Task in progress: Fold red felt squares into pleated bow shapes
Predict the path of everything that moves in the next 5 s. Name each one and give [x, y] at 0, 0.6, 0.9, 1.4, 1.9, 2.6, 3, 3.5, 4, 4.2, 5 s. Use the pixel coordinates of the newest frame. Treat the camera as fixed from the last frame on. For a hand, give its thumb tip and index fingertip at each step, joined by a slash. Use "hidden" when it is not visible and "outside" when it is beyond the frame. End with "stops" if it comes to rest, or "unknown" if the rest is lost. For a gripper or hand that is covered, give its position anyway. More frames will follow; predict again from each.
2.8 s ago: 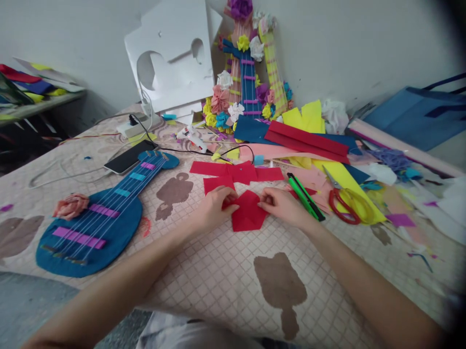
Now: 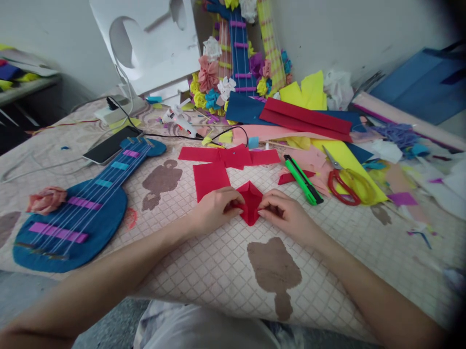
left hand: [239, 210]/[243, 208] [238, 207]/[242, 209] [238, 206]/[242, 209] [243, 209]/[243, 206] [240, 209]/[241, 209] [240, 207]/[243, 206] [239, 207]/[243, 204] [243, 211]/[242, 209] [243, 215]/[242, 209] [245, 221]/[242, 209] [239, 204]/[242, 204]
right hand: [261, 212]/[260, 214] [259, 211]/[261, 213] [260, 210]/[261, 212] [259, 210]/[261, 212] [259, 210]/[261, 213] [258, 210]/[261, 213] [259, 210]/[259, 210] [257, 212]/[257, 211] [255, 219]/[256, 211] [254, 225]/[256, 211] [251, 216]/[255, 211]

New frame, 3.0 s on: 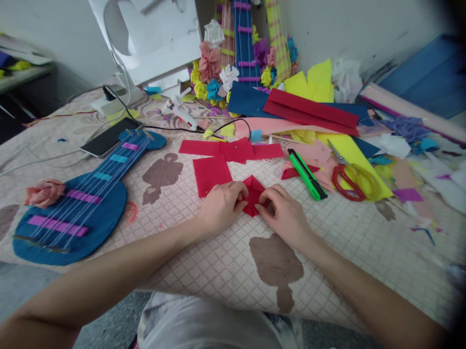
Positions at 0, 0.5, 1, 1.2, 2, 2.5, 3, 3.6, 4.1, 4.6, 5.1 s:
left hand: [242, 202]/[245, 199] [245, 205]/[245, 204] [245, 210]/[245, 203] [247, 216]/[244, 204] [241, 199]/[244, 199] [249, 207]/[255, 208] [247, 207]/[252, 207] [228, 186]/[231, 184] [233, 194]/[246, 186] [242, 204]/[247, 196] [250, 215]/[251, 211]
right hand: [261, 205]/[262, 205] [260, 207]/[259, 206] [258, 214]/[258, 206] [257, 220]/[258, 206] [253, 211]/[258, 206] [263, 206]/[267, 199] [256, 219]/[254, 221] [263, 208]/[261, 209] [274, 199]/[262, 192] [273, 197]/[263, 195] [270, 194]/[263, 193]

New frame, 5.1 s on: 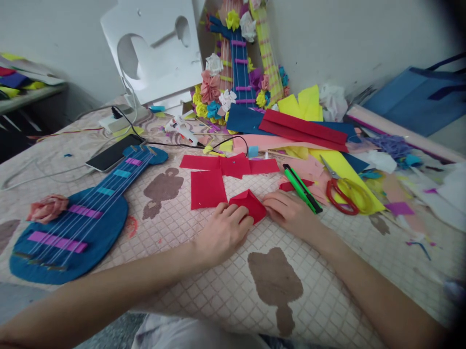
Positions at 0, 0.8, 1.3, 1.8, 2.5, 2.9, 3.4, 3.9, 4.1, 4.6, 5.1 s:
left hand: [248, 230]/[249, 226] [233, 205]/[239, 201] [231, 202]/[241, 200] [232, 199]/[236, 194] [241, 199]/[240, 200] [244, 214]/[242, 192] [238, 205]/[238, 190] [240, 220]/[242, 219] [239, 219]/[245, 212] [230, 190]/[226, 196] [233, 168]/[240, 150]
right hand: [268, 209]/[261, 207] [270, 208]/[257, 203] [272, 208]/[254, 202] [272, 212]/[257, 207] [265, 205]/[266, 195] [268, 207]/[272, 200] [270, 215]/[259, 211] [267, 223]/[261, 220] [266, 224]/[262, 224] stops

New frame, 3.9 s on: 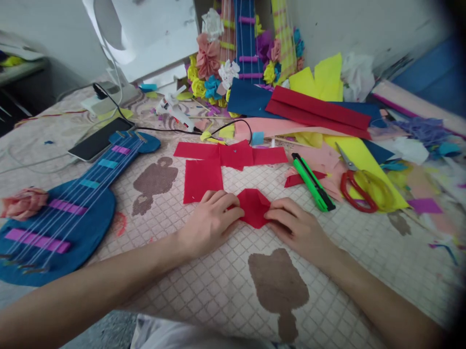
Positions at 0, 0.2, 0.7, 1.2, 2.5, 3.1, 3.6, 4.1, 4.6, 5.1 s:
left hand: [241, 219]/[243, 217] [240, 217]/[247, 210] [229, 185]/[224, 192] [234, 158]/[243, 136] [242, 212]/[241, 217] [243, 210]/[240, 216] [243, 210]/[239, 215] [241, 211]/[239, 215] [245, 211]/[249, 213] [235, 212]/[246, 212]
right hand: [272, 222]/[264, 218] [270, 222]/[265, 222] [271, 222]/[265, 223] [270, 222]/[265, 223] [270, 215]/[269, 219] [267, 213]/[269, 219] [266, 214]/[270, 220] [266, 214]/[269, 218] [266, 214]/[261, 213] [271, 217]/[267, 216]

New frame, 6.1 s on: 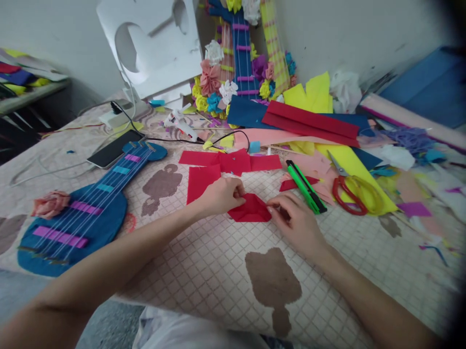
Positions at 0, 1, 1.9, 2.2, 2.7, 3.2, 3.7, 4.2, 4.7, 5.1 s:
red felt square: [251, 208] [253, 206] [257, 207] [259, 203] [261, 216] [259, 214] stops
left hand: [241, 201]/[242, 197] [237, 202]/[252, 194] [238, 204]/[247, 206] [244, 206]/[247, 205] [249, 219]/[251, 219] [246, 219]/[248, 222] [246, 217]/[244, 216] stops
right hand: [274, 208]/[270, 208] [271, 222]/[260, 221] [283, 211]/[270, 209] [280, 209]/[273, 205] [270, 234]/[272, 223] [275, 222]/[270, 224] [272, 221]/[272, 224] [270, 220]/[274, 225] stops

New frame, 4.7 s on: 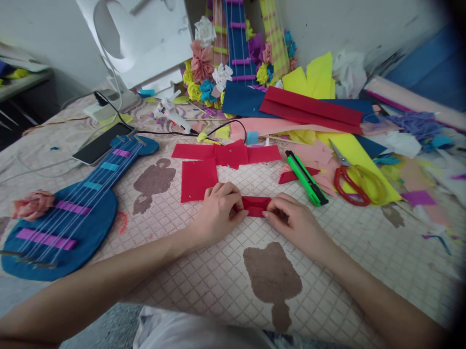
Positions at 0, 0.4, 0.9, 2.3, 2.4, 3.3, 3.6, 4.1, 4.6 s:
left hand: [243, 211]/[240, 213] [243, 209]/[239, 213] [242, 211]/[239, 213] [251, 217]/[253, 203] [250, 219]/[253, 202] [243, 198]/[241, 200] [242, 194]/[239, 196] [244, 195]/[244, 190] [254, 201]/[251, 203]
right hand: [268, 212]/[272, 219] [267, 212]/[272, 218] [268, 212]/[273, 218] [273, 214]/[263, 209] [273, 214]/[264, 209] [269, 198]/[273, 204] [269, 197]/[273, 203] [269, 199]/[271, 201] [261, 207]/[263, 197]

